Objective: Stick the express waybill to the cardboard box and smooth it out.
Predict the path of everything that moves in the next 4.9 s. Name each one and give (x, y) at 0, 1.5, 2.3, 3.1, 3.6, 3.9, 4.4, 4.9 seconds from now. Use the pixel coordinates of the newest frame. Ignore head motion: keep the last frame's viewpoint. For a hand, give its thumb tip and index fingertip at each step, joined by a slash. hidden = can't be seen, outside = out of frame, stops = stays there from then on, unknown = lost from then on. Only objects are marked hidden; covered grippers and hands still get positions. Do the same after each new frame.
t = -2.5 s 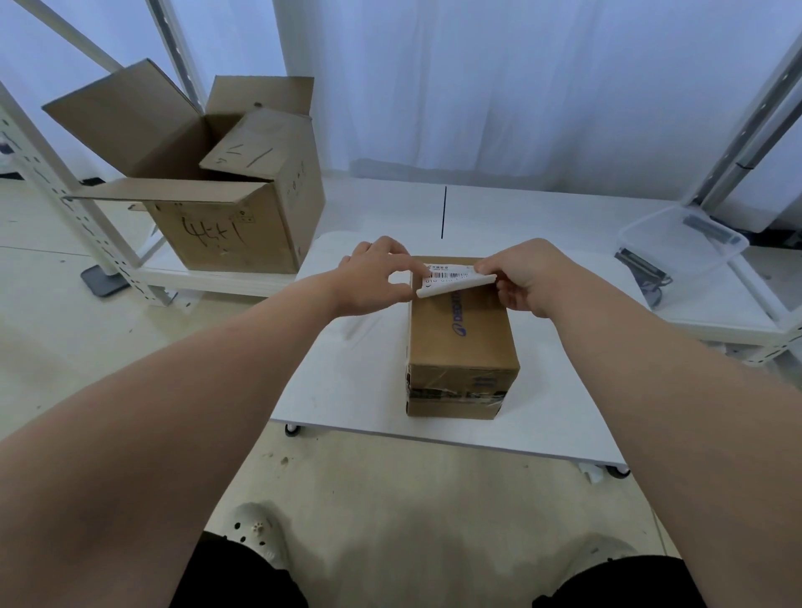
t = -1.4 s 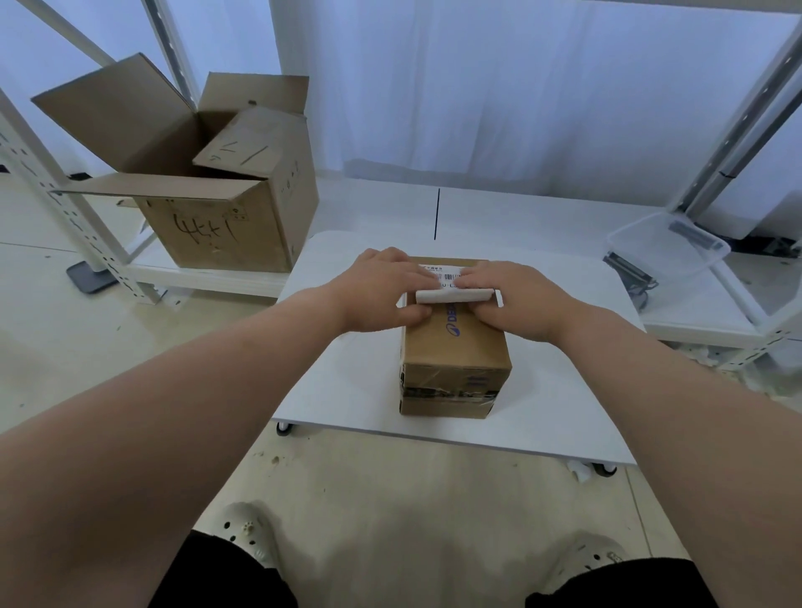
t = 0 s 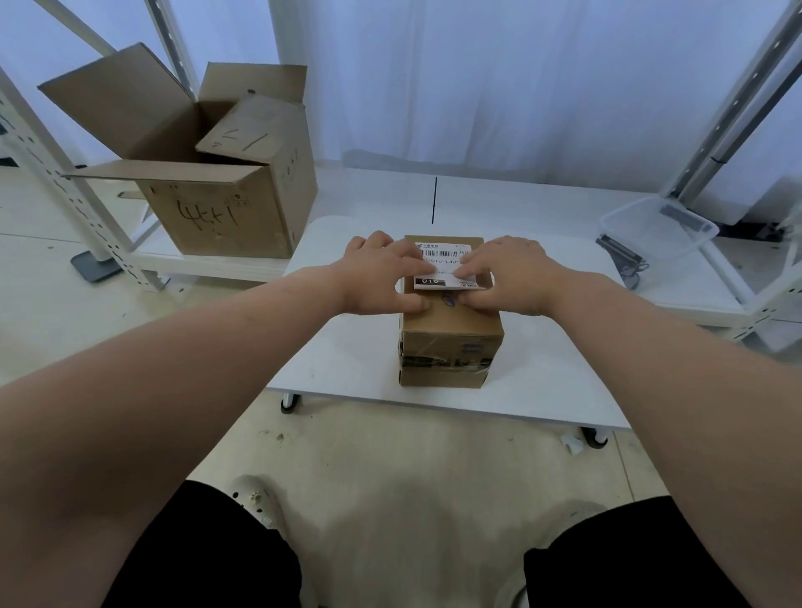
white express waybill: (444, 267) (439, 246) (440, 251) stops
left hand: (430, 297)/(436, 266) (430, 279)/(426, 255) (434, 284)/(425, 268) (434, 287)/(443, 270) (435, 281)/(434, 291) (444, 268)/(434, 268) (425, 291)/(433, 270) (426, 269)/(427, 244)
right hand: (457, 292)/(446, 269) (453, 272)/(444, 259) (458, 273)/(452, 262) (454, 274)/(445, 279) (444, 278)/(451, 284) (441, 273)/(452, 271) (469, 284)/(465, 268) (464, 268)/(450, 255)

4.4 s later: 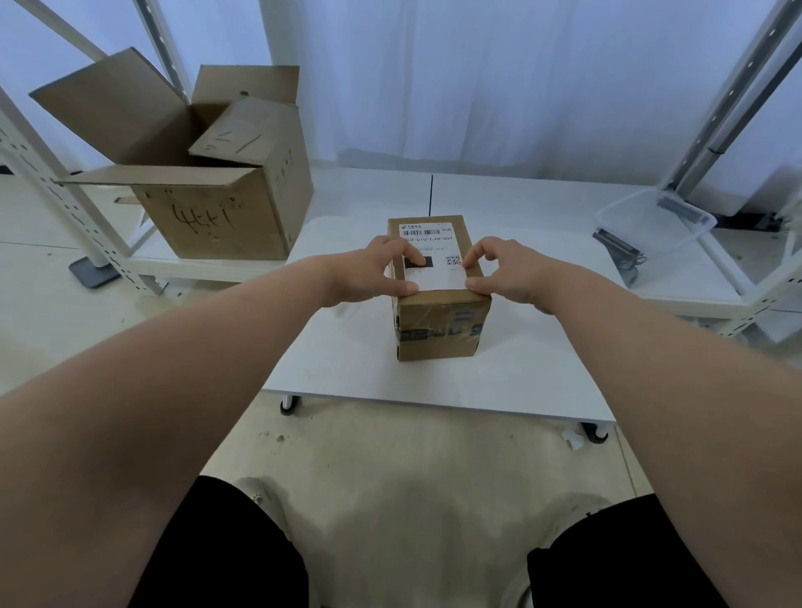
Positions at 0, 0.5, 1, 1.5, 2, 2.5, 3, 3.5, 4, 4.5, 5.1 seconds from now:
left hand: (420, 290)/(427, 268) (420, 268)/(421, 241) (441, 261)/(428, 224) (434, 225)/(391, 219) (402, 221)/(392, 239) (414, 217)/(397, 229) (419, 218)/(400, 236) (424, 229)/(400, 242) (410, 222)/(400, 265) (418, 241)/(400, 255) (430, 258)/(401, 267)
right hand: (463, 281)/(460, 265) (458, 265)/(445, 252) (443, 241)/(428, 226) (447, 227)/(456, 232) (453, 225)/(465, 222) (456, 218)/(466, 237) (438, 219)/(455, 245) (434, 232)/(453, 247) (457, 221)/(459, 248) (442, 246)/(456, 264) (439, 257)/(468, 269)

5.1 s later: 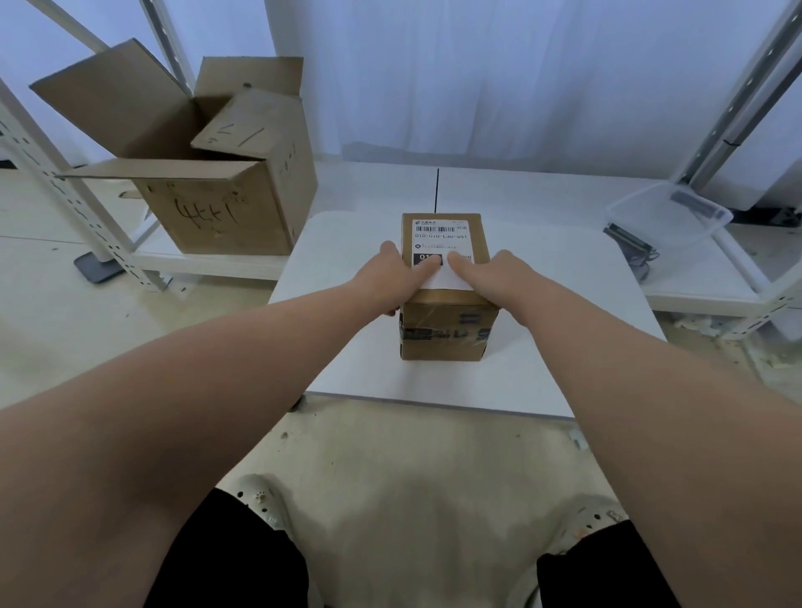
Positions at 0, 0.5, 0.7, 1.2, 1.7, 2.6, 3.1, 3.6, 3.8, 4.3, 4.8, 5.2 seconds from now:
left hand: (437, 255)/(407, 264) (403, 244)/(403, 263) (435, 249)/(407, 260) (422, 263)/(410, 261) (445, 271)/(417, 260) (403, 275)/(414, 268) (437, 258)/(439, 228) (447, 266)/(426, 217) (443, 260)/(410, 215) (423, 240)/(419, 210) (430, 247)/(423, 220) (423, 259)/(410, 220)
right hand: (446, 253)/(475, 265) (482, 250)/(479, 276) (459, 251)/(462, 275) (464, 260)/(472, 274) (454, 257)/(460, 274) (438, 272)/(449, 276) (449, 248)/(447, 224) (453, 249)/(447, 222) (451, 244)/(453, 223) (450, 238)/(447, 213) (443, 246)/(439, 220) (461, 247)/(458, 224)

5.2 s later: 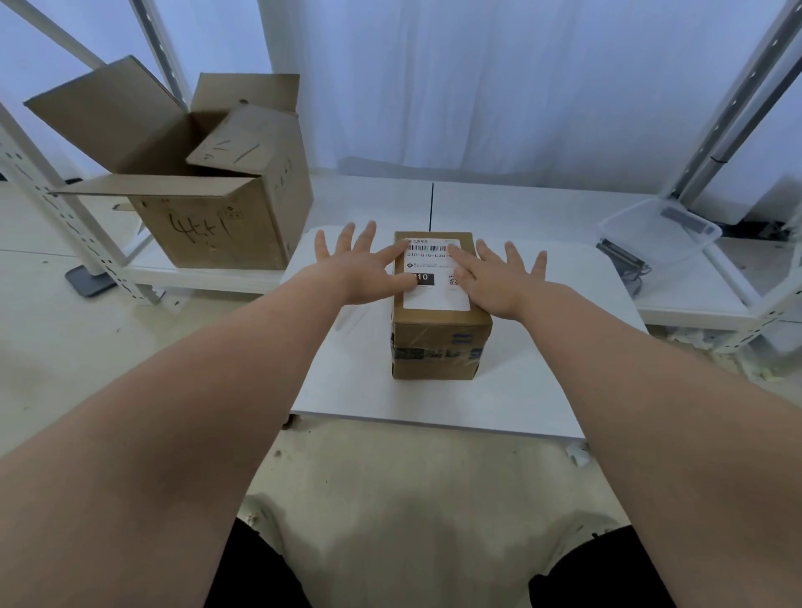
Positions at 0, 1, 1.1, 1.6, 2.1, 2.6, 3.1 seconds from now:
left hand: (418, 277)/(405, 238) (419, 318)/(406, 249) (419, 319)/(403, 249) (434, 275)/(427, 244) (443, 274)/(400, 228) (430, 233)/(404, 245) (404, 220)/(384, 242)
right hand: (456, 266)/(452, 242) (451, 321)/(450, 262) (450, 320)/(450, 266) (449, 275)/(438, 246) (455, 257)/(439, 241) (433, 235)/(456, 231) (443, 227)/(474, 233)

